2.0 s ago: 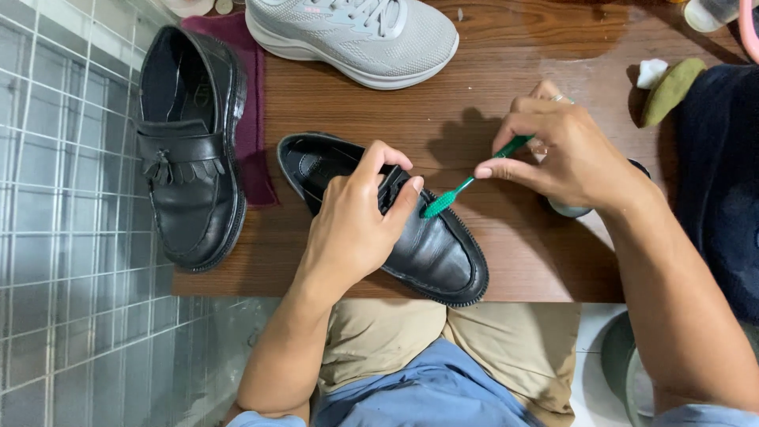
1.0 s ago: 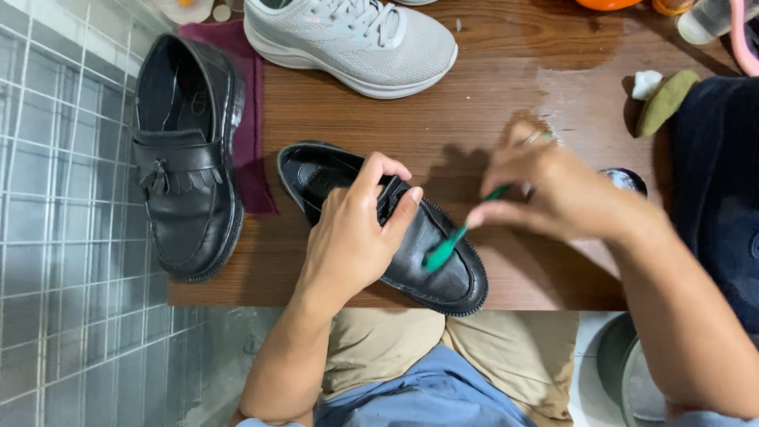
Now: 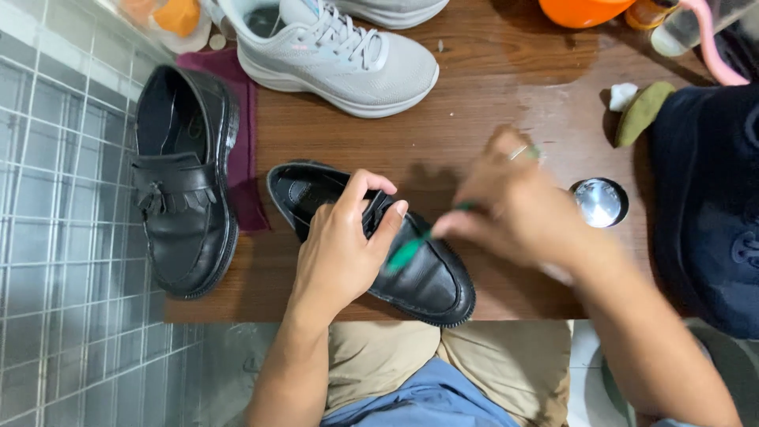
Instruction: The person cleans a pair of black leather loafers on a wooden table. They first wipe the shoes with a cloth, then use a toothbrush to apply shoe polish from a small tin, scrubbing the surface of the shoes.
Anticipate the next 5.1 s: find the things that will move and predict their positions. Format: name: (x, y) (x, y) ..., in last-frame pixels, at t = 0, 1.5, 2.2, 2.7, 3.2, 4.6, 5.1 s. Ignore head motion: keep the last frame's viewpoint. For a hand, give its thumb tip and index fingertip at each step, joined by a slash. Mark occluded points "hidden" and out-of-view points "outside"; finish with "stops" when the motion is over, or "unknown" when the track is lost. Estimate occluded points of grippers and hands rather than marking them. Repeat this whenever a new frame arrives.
green toothbrush: (439, 230) (453, 251) (481, 259) (486, 227) (482, 204) (459, 258) (512, 189)
right hand: (433, 244)/(463, 226) (451, 262)/(471, 243) (479, 277)/(505, 266) (466, 255)/(489, 244) (464, 230)/(489, 215) (453, 266)/(471, 249) (476, 212)/(496, 205)

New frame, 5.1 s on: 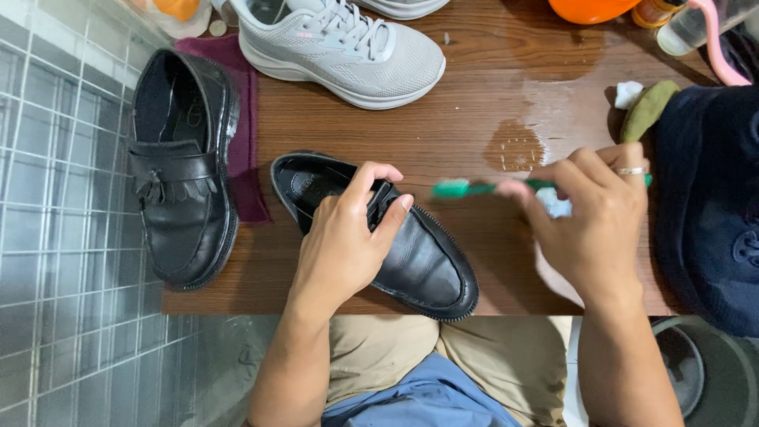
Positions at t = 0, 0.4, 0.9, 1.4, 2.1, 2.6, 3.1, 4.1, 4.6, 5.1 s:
green toothbrush: (522, 185) (479, 228) (495, 274) (632, 222) (616, 229) (614, 229) (617, 230) (459, 222) (447, 237) (447, 229)
right hand: (484, 207)/(505, 200) (465, 236)/(496, 224) (494, 282)/(515, 270) (664, 242)/(657, 228) (647, 248)/(637, 234) (641, 246)/(633, 233) (643, 246)/(638, 234) (454, 229)/(474, 210) (443, 250)/(462, 229) (436, 241)/(464, 225)

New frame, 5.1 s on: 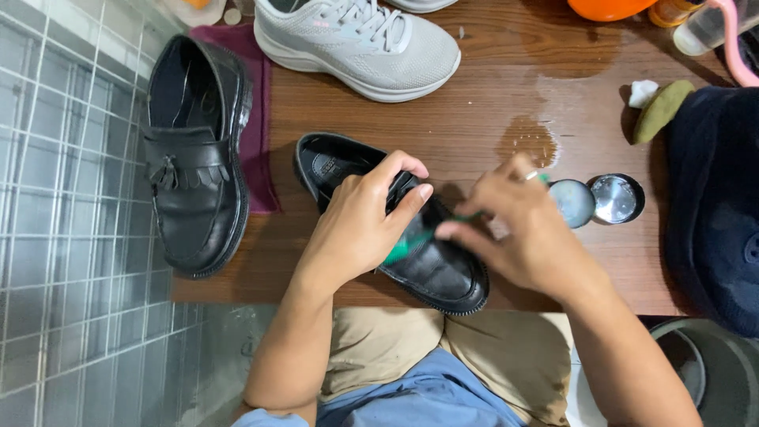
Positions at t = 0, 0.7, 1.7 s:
green toothbrush: (457, 222) (455, 202) (460, 266)
right hand: (446, 234)/(474, 219) (434, 225)/(460, 205) (440, 270)/(471, 265)

